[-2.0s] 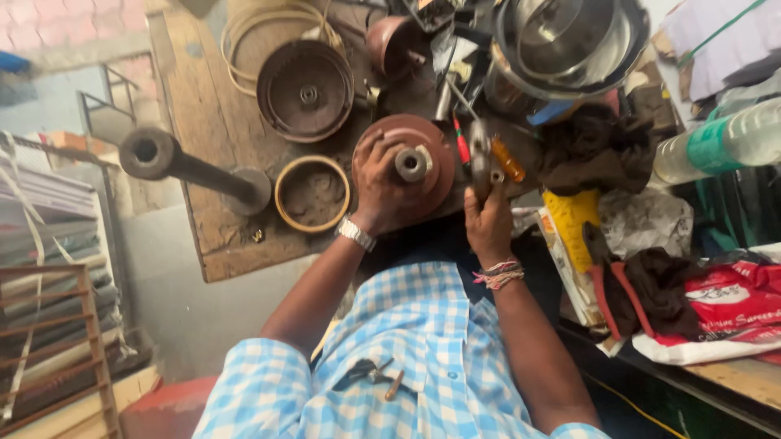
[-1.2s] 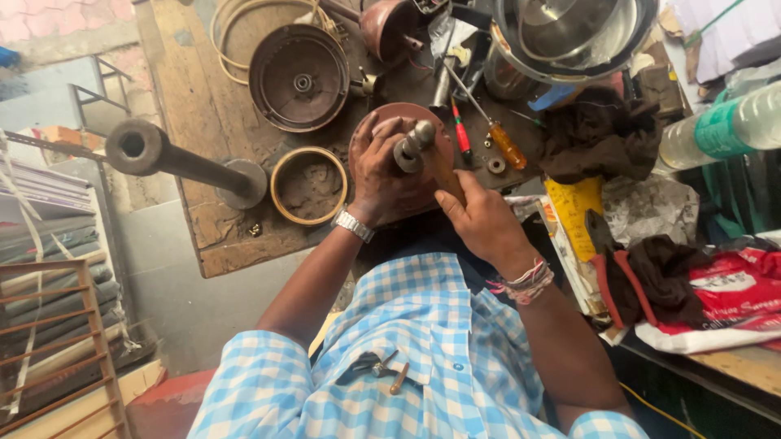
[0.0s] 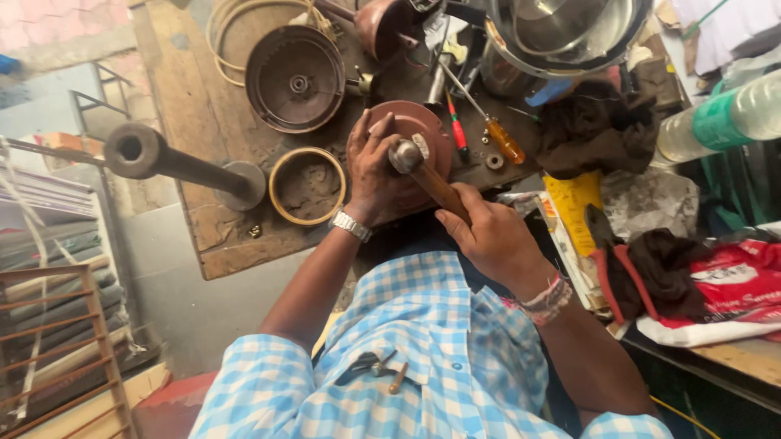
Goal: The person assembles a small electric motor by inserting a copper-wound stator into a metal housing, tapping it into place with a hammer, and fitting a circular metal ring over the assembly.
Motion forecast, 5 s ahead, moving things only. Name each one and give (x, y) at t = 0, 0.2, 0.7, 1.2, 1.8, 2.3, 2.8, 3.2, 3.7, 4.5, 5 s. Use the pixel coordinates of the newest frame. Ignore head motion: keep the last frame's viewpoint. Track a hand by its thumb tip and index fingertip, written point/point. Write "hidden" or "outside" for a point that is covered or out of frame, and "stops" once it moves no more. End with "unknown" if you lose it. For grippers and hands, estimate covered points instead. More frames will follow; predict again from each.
ball-peen hammer with wooden handle: (430, 179) (480, 186) (503, 197) (491, 195) (527, 240) (468, 176) (440, 180) (431, 181) (434, 189) (540, 195) (600, 218)
right hand: (443, 219)/(455, 190) (474, 242)/(494, 205) (493, 246)/(510, 209) (488, 247)/(499, 218) (472, 242)/(491, 214) (464, 217)/(477, 194) (449, 219)/(462, 192) (438, 209)/(453, 192) (442, 222)/(456, 202) (536, 223)/(546, 210) (602, 244)/(631, 221)

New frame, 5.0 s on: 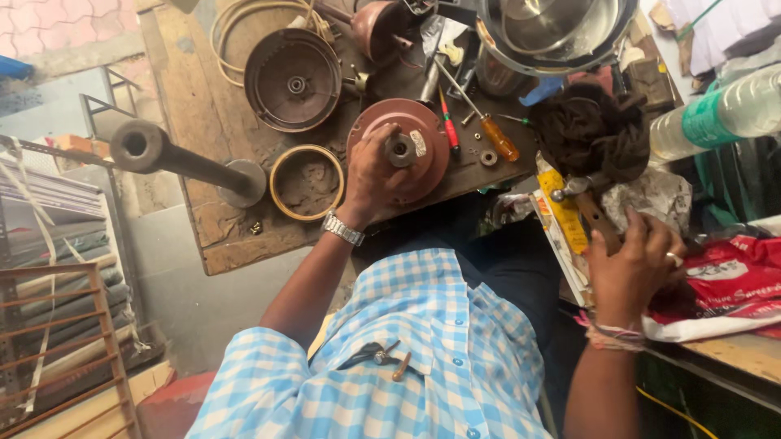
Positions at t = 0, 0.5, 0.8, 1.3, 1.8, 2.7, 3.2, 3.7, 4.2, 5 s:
short hollow steel sleeve: (400, 150) (418, 147) (485, 180) (496, 155) stops
reddish-brown motor cover with copper-wound stator: (398, 151) (398, 151) (398, 151) (398, 151) (395, 154) (406, 166) (413, 173) (412, 170) (394, 151) (390, 157)
left hand: (410, 170)/(395, 127) (439, 163)/(396, 120) (493, 198)/(483, 147) (460, 199)/(459, 180) (415, 151)/(355, 107) (378, 133)/(420, 135) (392, 141)/(425, 137) (392, 144)/(424, 148) (374, 124)/(403, 135) (410, 152)/(368, 108)
right hand: (594, 238)/(621, 214) (513, 249)/(528, 230) (492, 258)/(503, 237) (487, 265)/(494, 246) (474, 266)/(478, 247) (427, 239)/(458, 169) (425, 216)/(447, 144) (441, 229)/(447, 215) (451, 243)/(456, 226) (487, 213)/(495, 196)

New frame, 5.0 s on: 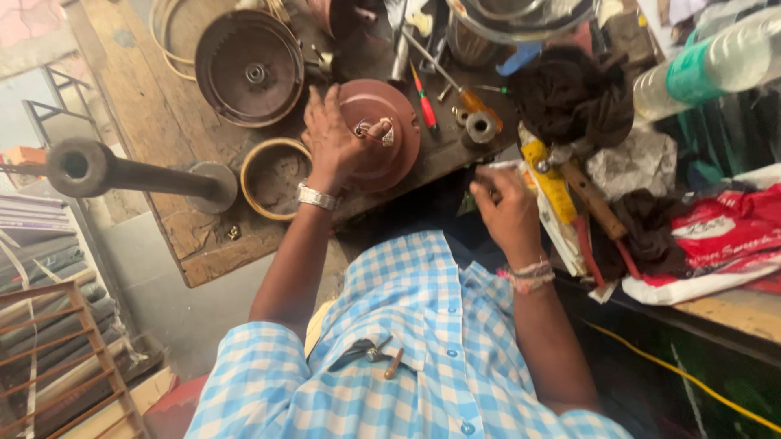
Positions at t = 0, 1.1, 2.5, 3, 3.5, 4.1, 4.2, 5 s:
ball-peen hammer with wooden handle: (583, 189) (583, 189) (440, 155) (376, 127) (372, 127) (376, 142) (370, 142) (602, 110)
short hollow steel sleeve: (478, 128) (365, 131) (368, 122) (361, 123) (362, 122) (364, 124) (364, 133) (365, 123)
left hand: (386, 127)/(334, 83) (376, 153)/(356, 101) (395, 136)/(375, 95) (391, 135)/(373, 92) (390, 139)/(376, 96) (390, 139)/(375, 100) (384, 144)/(375, 102) (389, 132)/(371, 107)
right hand: (473, 185)/(480, 167) (367, 153)/(348, 108) (451, 193)/(457, 153) (398, 162)/(391, 116) (392, 158)/(385, 112) (401, 169)/(391, 130) (397, 168)/(383, 121) (513, 198)/(512, 188)

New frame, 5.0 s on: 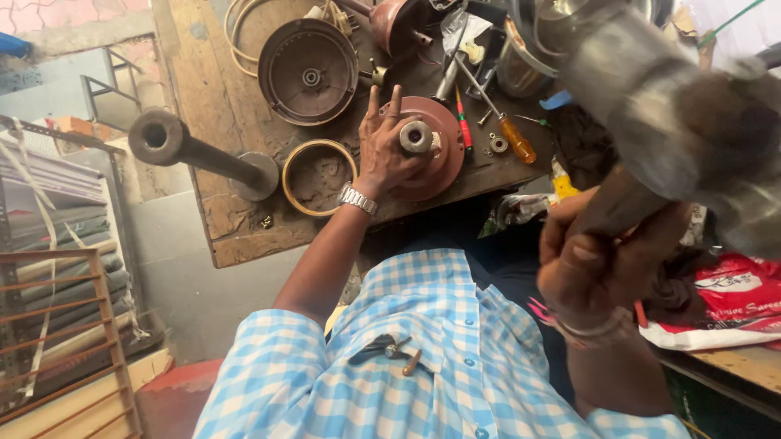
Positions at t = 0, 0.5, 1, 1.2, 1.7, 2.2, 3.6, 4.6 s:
ball-peen hammer with wooden handle: (659, 159) (626, 138) (661, 177) (451, 163) (438, 176) (549, 200) (577, 190) (577, 190)
short hollow steel sleeve: (415, 138) (415, 140) (414, 140) (415, 146) (413, 136) (399, 139) (519, 177) (513, 165)
left hand: (432, 151)/(419, 125) (432, 151)/(419, 119) (433, 153)/(420, 120) (429, 154)/(422, 118) (428, 148)/(422, 112) (419, 156)/(401, 114) (512, 196)/(528, 160) (426, 130)/(388, 84)
right hand: (558, 226)/(557, 217) (558, 216)/(583, 170) (549, 235)/(567, 199) (465, 192)/(468, 152) (460, 203)/(464, 164) (545, 223)/(565, 198) (480, 258)/(484, 235) (478, 261)/(480, 242)

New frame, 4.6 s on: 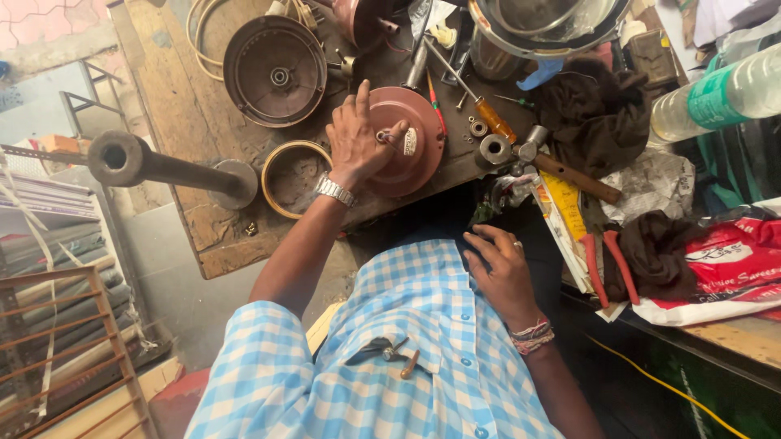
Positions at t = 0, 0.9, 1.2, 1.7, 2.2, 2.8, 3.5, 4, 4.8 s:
reddish-brown motor cover with copper-wound stator: (390, 141) (398, 163) (400, 161) (393, 152) (362, 137) (389, 144) stops
left hand: (404, 124)/(360, 80) (379, 131)/(417, 135) (375, 129)/(410, 127) (368, 122)/(407, 125) (338, 107)/(374, 116) (397, 123)/(371, 100) (412, 143)/(376, 92) (343, 189)/(300, 128) (337, 208)/(308, 128)
right hand: (466, 254)/(466, 234) (418, 212)/(409, 144) (428, 185)/(437, 215) (443, 225)/(443, 210) (438, 232)/(442, 213) (442, 233)/(441, 216) (434, 235)/(435, 217) (428, 237)/(429, 219) (420, 243)/(421, 222)

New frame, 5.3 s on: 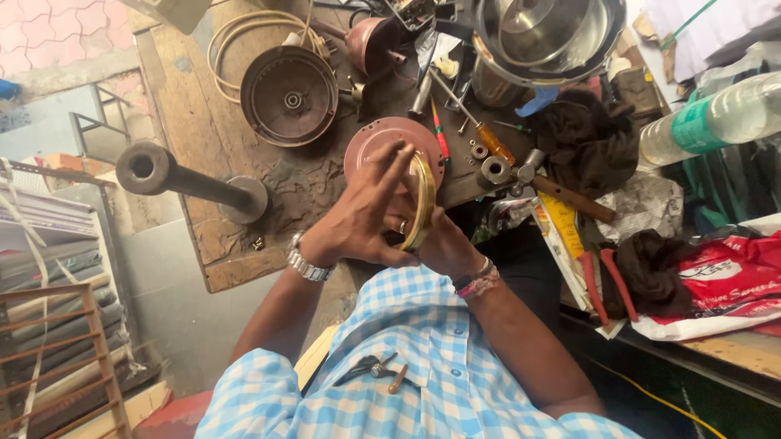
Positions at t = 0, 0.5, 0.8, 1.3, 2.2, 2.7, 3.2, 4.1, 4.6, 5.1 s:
reddish-brown motor cover with copper-wound stator: (393, 162) (393, 162) (393, 165) (386, 163) (407, 178) (402, 180) (391, 176) (391, 175) (401, 188) (391, 188)
brass-coloured metal ring: (417, 201) (445, 208) (469, 209) (458, 195) (428, 184) (410, 185) (386, 179) (389, 178) (402, 194) (391, 193)
left hand: (414, 260)/(406, 147) (386, 170)/(340, 112) (415, 154)/(366, 114) (360, 134)/(395, 138) (387, 147)/(420, 154) (385, 157)/(416, 146) (378, 163)/(412, 151) (376, 159)/(415, 148) (386, 171)/(414, 155) (377, 184)/(405, 170)
right hand: (441, 204)/(400, 165) (486, 218)/(446, 168) (498, 234)/(478, 164) (450, 232)/(479, 149) (420, 221)/(449, 131) (395, 231)/(445, 144) (413, 221)/(429, 176) (407, 242)/(452, 155) (401, 255)/(430, 162) (411, 240)/(391, 186)

